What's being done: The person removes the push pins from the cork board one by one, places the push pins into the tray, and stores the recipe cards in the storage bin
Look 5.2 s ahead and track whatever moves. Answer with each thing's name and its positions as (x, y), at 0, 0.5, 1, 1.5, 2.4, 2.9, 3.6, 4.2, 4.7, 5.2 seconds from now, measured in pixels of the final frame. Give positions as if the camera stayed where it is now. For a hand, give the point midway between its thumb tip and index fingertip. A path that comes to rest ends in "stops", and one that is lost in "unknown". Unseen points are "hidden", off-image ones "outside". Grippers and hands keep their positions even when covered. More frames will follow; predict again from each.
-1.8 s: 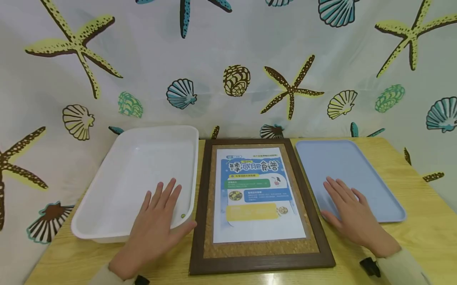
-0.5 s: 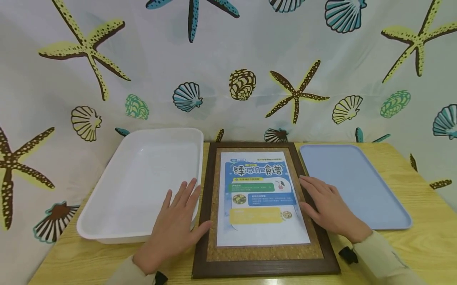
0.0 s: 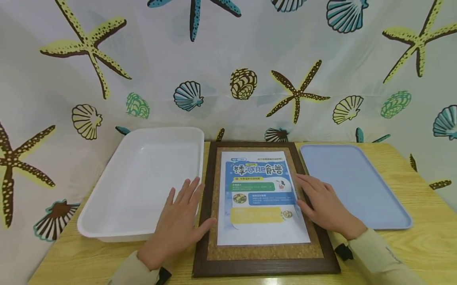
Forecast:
left hand: (200, 194) (203, 191) (205, 192) (207, 192) (215, 184) (218, 180) (224, 179) stops
right hand: (277, 185) (275, 184) (271, 182) (264, 180) (247, 176) (241, 173) (232, 167) (229, 165) (227, 164) (227, 162)

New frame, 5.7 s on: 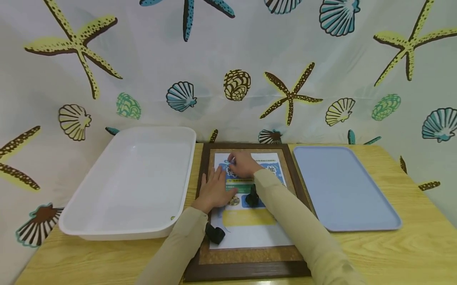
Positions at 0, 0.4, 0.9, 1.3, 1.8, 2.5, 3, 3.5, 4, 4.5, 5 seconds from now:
light blue push pin: (226, 162) (226, 161) (226, 162) (226, 162) (226, 161) (226, 162) (225, 162) (226, 162) (226, 162) (230, 165) (234, 171)
right hand: (217, 160) (216, 161) (216, 162) (217, 164) (215, 163) (215, 163) (216, 163) (216, 162) (215, 162) (218, 164) (223, 169)

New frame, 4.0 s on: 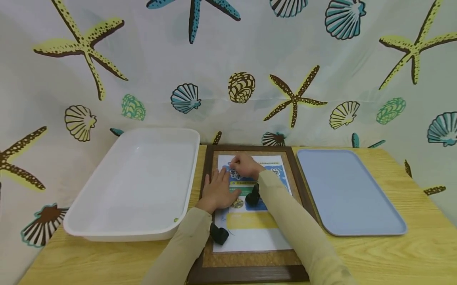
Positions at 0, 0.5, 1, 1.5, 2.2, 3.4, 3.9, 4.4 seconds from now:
light blue push pin: (230, 164) (234, 167) (238, 173) (247, 179) (286, 180) (319, 191) hidden hidden
right hand: (219, 163) (221, 166) (226, 171) (236, 175) (269, 176) (299, 184) (289, 177) (273, 178)

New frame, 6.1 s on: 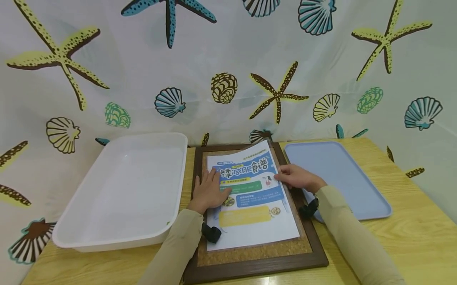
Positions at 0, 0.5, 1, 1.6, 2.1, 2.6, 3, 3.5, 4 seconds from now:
laminated recipe card: (247, 193) (248, 192) (249, 187) (253, 184) (254, 186) (255, 187) (256, 183) (240, 179) (205, 176)
right hand: (259, 175) (257, 174) (260, 169) (263, 166) (264, 169) (266, 169) (269, 164) (256, 159) (228, 159)

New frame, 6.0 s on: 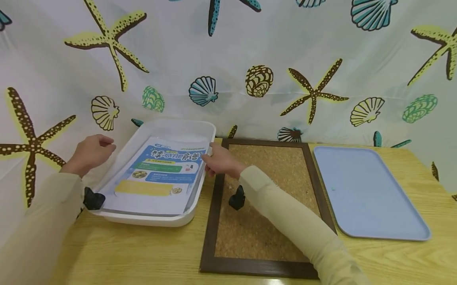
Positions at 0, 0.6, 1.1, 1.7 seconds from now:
left hand: (114, 144) (124, 148) (129, 150) (147, 148)
right hand: (192, 151) (197, 151) (198, 152) (208, 154)

